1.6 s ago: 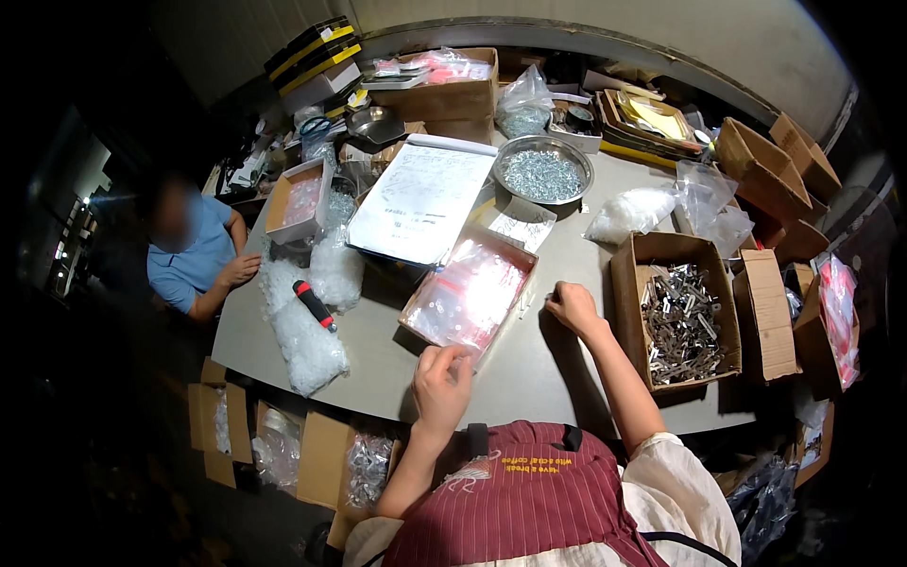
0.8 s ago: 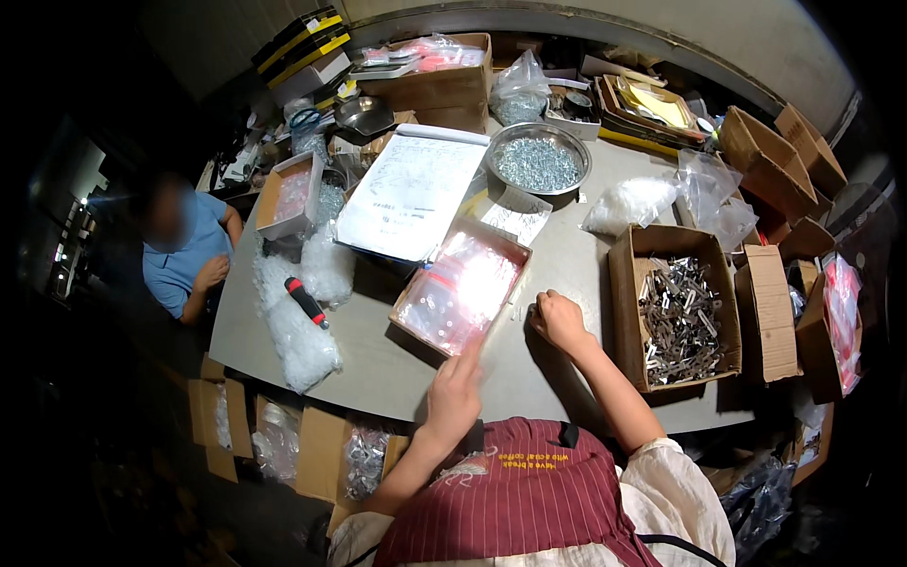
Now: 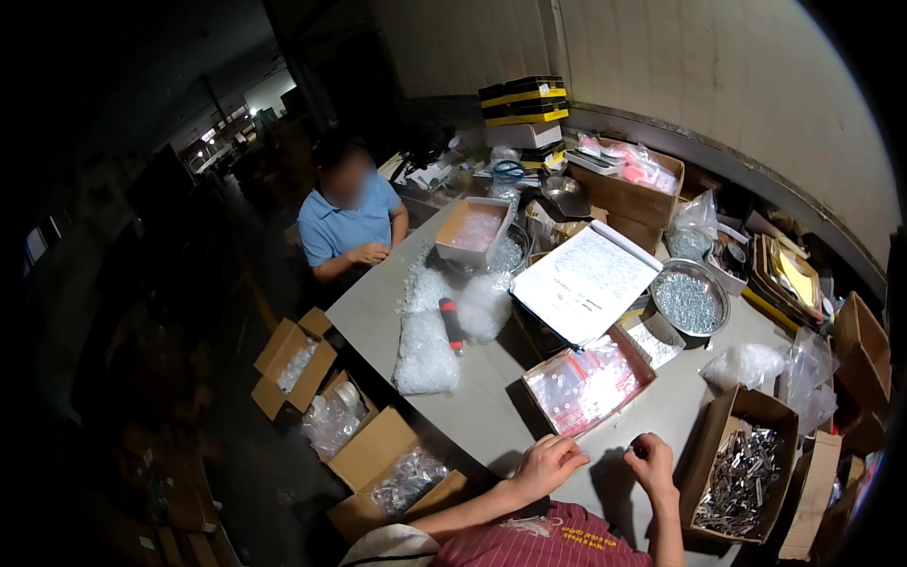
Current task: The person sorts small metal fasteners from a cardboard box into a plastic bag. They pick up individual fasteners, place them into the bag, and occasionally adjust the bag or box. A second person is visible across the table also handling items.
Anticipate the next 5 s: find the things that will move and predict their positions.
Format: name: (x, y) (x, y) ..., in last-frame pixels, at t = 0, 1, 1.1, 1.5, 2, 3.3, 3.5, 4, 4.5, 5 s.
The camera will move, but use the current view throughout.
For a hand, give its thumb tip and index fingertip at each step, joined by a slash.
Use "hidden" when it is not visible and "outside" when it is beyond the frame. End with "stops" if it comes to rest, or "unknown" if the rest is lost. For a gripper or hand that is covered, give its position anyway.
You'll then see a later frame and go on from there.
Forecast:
small clear zip bag with red stripe: (571, 455) (599, 475) (599, 471) (625, 472) hidden (606, 479) (607, 486) (605, 478) (618, 472) (632, 482)
flat metal fastener strip: hidden hidden hidden hidden hidden hidden hidden hidden (743, 419) (643, 477)
left hand: (584, 457)/(576, 454) (600, 482)/(612, 456) (601, 479)/(611, 452) (618, 474)/(635, 448) (633, 500)/(644, 491) (615, 487)/(613, 479) (616, 492)/(614, 483) (615, 485)/(613, 478) (627, 476)/(623, 469) (635, 483)/(632, 474)
right hand: (628, 454)/(635, 450) (609, 488)/(609, 473) (612, 487)/(610, 469) (628, 503)/(622, 478) (631, 529)/(626, 505) (734, 425)/(736, 421) (724, 437)/(726, 428) (733, 431)/(734, 424) (738, 417)/(739, 412) (636, 487)/(642, 471)

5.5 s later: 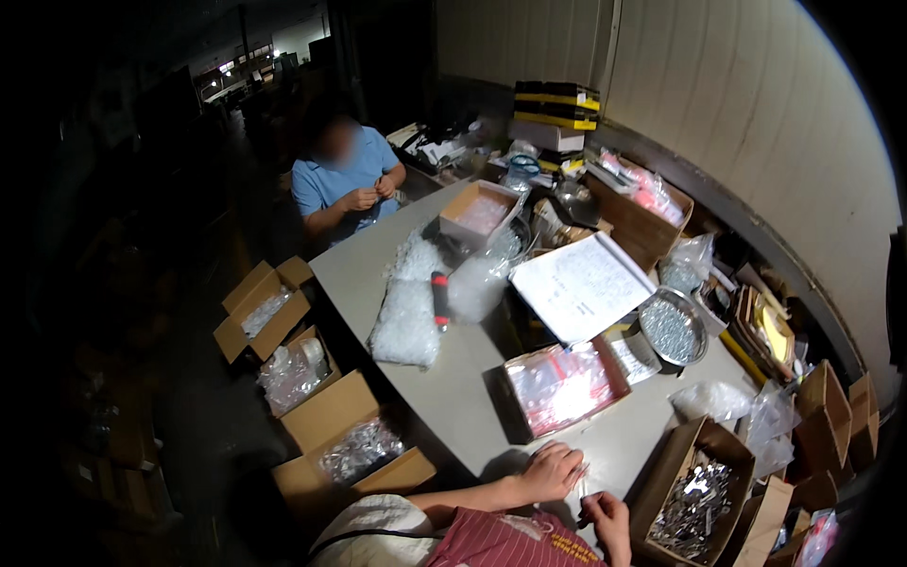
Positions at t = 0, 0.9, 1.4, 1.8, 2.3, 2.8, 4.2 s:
small clear zip bag with red stripe: (580, 476) (569, 458) (572, 488) (576, 482) (578, 477) (559, 444) hidden
flat metal fastener strip: (584, 486) (606, 460) (573, 490) (573, 482) (573, 478) (560, 458) hidden
left hand: (581, 469)/(574, 464) (578, 457)/(573, 448) (578, 490)/(574, 479) (582, 491)/(594, 475) (579, 459)/(577, 454) (551, 422)/(554, 422) (467, 407)/(468, 403)
right hand: (585, 499)/(583, 506) (613, 472)/(608, 474) (584, 495)/(587, 490) (587, 489)/(594, 481) (588, 473)/(597, 467) (607, 477)/(612, 473) (572, 408)/(578, 410)

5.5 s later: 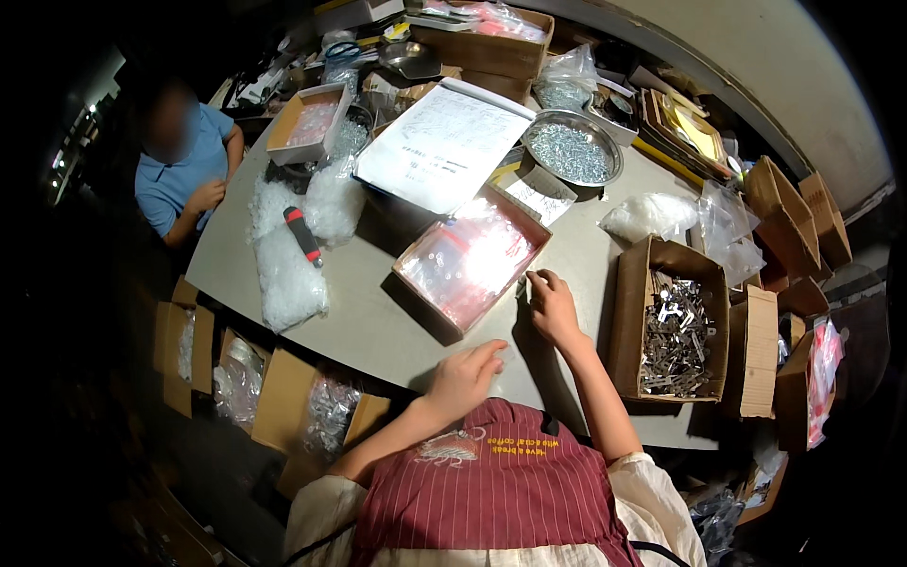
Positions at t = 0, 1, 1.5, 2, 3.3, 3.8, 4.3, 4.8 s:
small clear zip bag with red stripe: (497, 373) (499, 363) (507, 361) (518, 364) (493, 353) (490, 357) (493, 357) (546, 348)
flat metal fastener strip: hidden hidden hidden hidden hidden (628, 284) (631, 282) (558, 327)
left hand: (495, 360)/(501, 346) (498, 363)/(490, 361) (499, 365)/(501, 346) (515, 362)/(525, 345) (503, 357)/(502, 348) (504, 358)/(501, 351) (506, 357)/(501, 348) (558, 352)/(548, 335)
right hand: (531, 297)/(531, 276) (524, 332)/(528, 329) (535, 370)/(524, 348) (533, 401)/(514, 376) (629, 275)/(638, 268) (632, 281)/(634, 279) (636, 281)/(637, 275) (563, 349)/(564, 345)

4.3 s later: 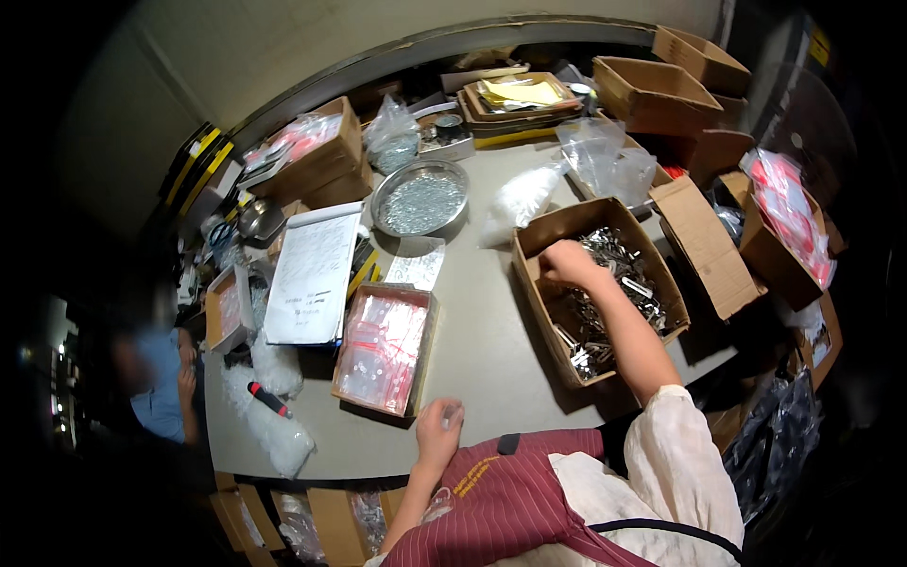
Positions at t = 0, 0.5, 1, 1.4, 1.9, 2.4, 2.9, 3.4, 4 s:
small clear zip bag with red stripe: (451, 415) (471, 392) (470, 398) (468, 384) (451, 393) (439, 401) (367, 440) (356, 515) (409, 517)
flat metal fastener strip: (543, 274) (471, 370) (470, 401) (476, 398) (463, 406) (451, 413) (372, 451) hidden hidden
left hand: (462, 410)/(454, 404) (489, 387)/(472, 379) (491, 400)/(483, 386) (457, 387)/(461, 375) (437, 369)/(440, 372) (422, 385)/(427, 388) (343, 441)/(346, 440) (334, 525)/(342, 524) (427, 524)/(415, 519)
right hand: (545, 271)/(545, 264) (479, 387)/(480, 383) (494, 401)/(472, 389) (480, 366)/(480, 360) (463, 374)/(458, 356) (448, 386)/(456, 381) (446, 373)/(451, 371) (501, 269)/(505, 273) (514, 304)/(514, 303)

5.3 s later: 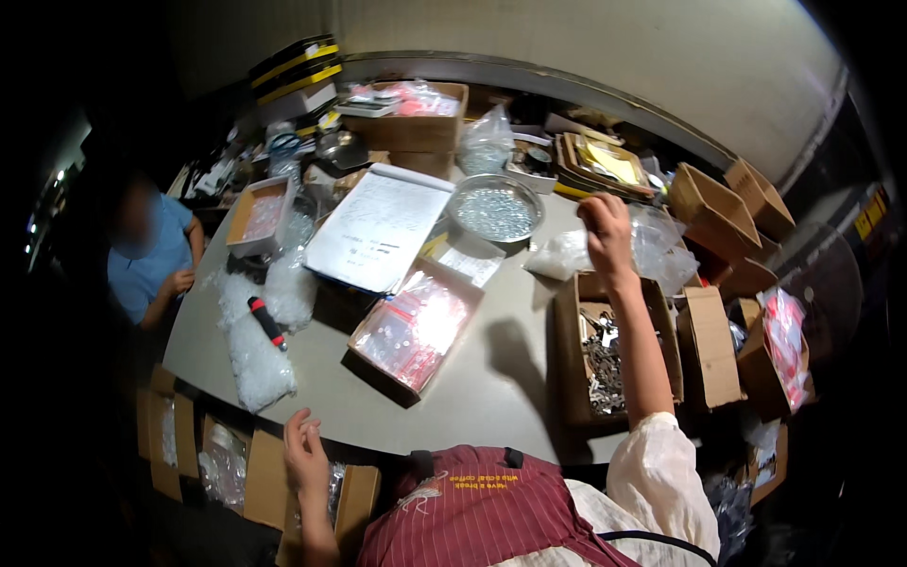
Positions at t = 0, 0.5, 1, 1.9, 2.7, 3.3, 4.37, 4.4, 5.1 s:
red and black utility knife: (266, 322) (266, 322) (266, 322) (251, 342) (520, 401) (537, 380) (566, 402) (563, 411) (530, 368)
clear bag of white plastic parts: (561, 254) (571, 252) (535, 267) (504, 378) (519, 369) (519, 369) (509, 396) (506, 403) (509, 352)
left hand: (310, 429)/(308, 414) (377, 440)/(383, 435) (303, 377)/(285, 357) (247, 362)/(256, 363) (457, 387)/(460, 381) (502, 383)/(510, 373) (460, 413)/(469, 410) (457, 427)/(466, 425) (470, 313)/(473, 309)
right hand: (588, 219)/(585, 210) (601, 262)/(602, 264) (571, 262)/(567, 258) (495, 359)/(500, 354) (545, 423)/(525, 401) (531, 423)/(511, 417) (562, 427)/(561, 412) (559, 436)/(557, 423) (547, 396)/(540, 362)

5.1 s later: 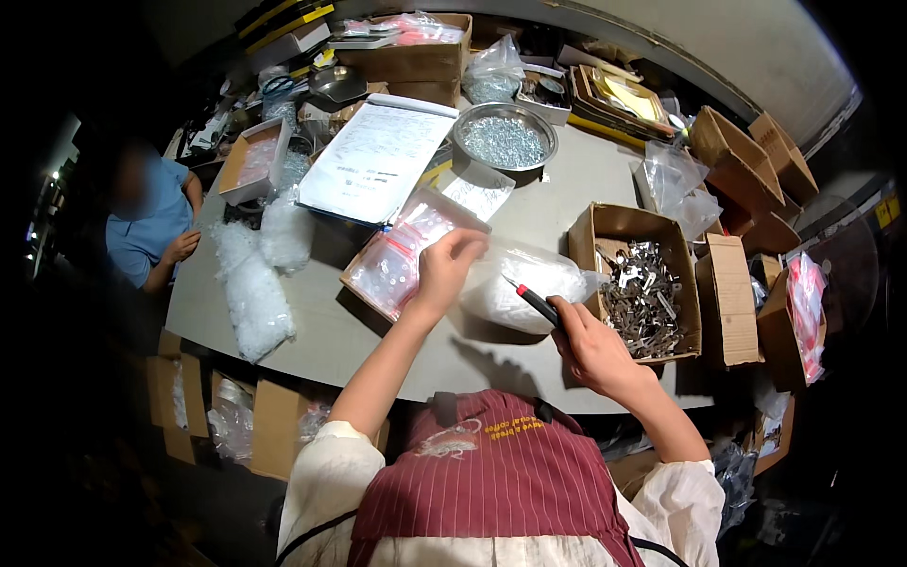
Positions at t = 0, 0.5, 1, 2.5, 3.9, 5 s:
red and black utility knife: (543, 306) (535, 282) (538, 267) (529, 260) (473, 253) (462, 341)
clear bag of white plastic parts: (522, 289) (515, 290) (510, 290) (487, 286) (471, 307) (486, 297)
left hand: (479, 245)/(483, 240) (471, 245)/(468, 241) (471, 243)/(468, 240) (451, 235)/(451, 230) (429, 277)/(431, 266) (419, 266)/(416, 260)
right hand: (560, 340)/(555, 301) (558, 300)/(558, 285) (565, 283)/(561, 263) (538, 273)/(539, 252) (481, 269)/(493, 262) (467, 348)/(450, 330)

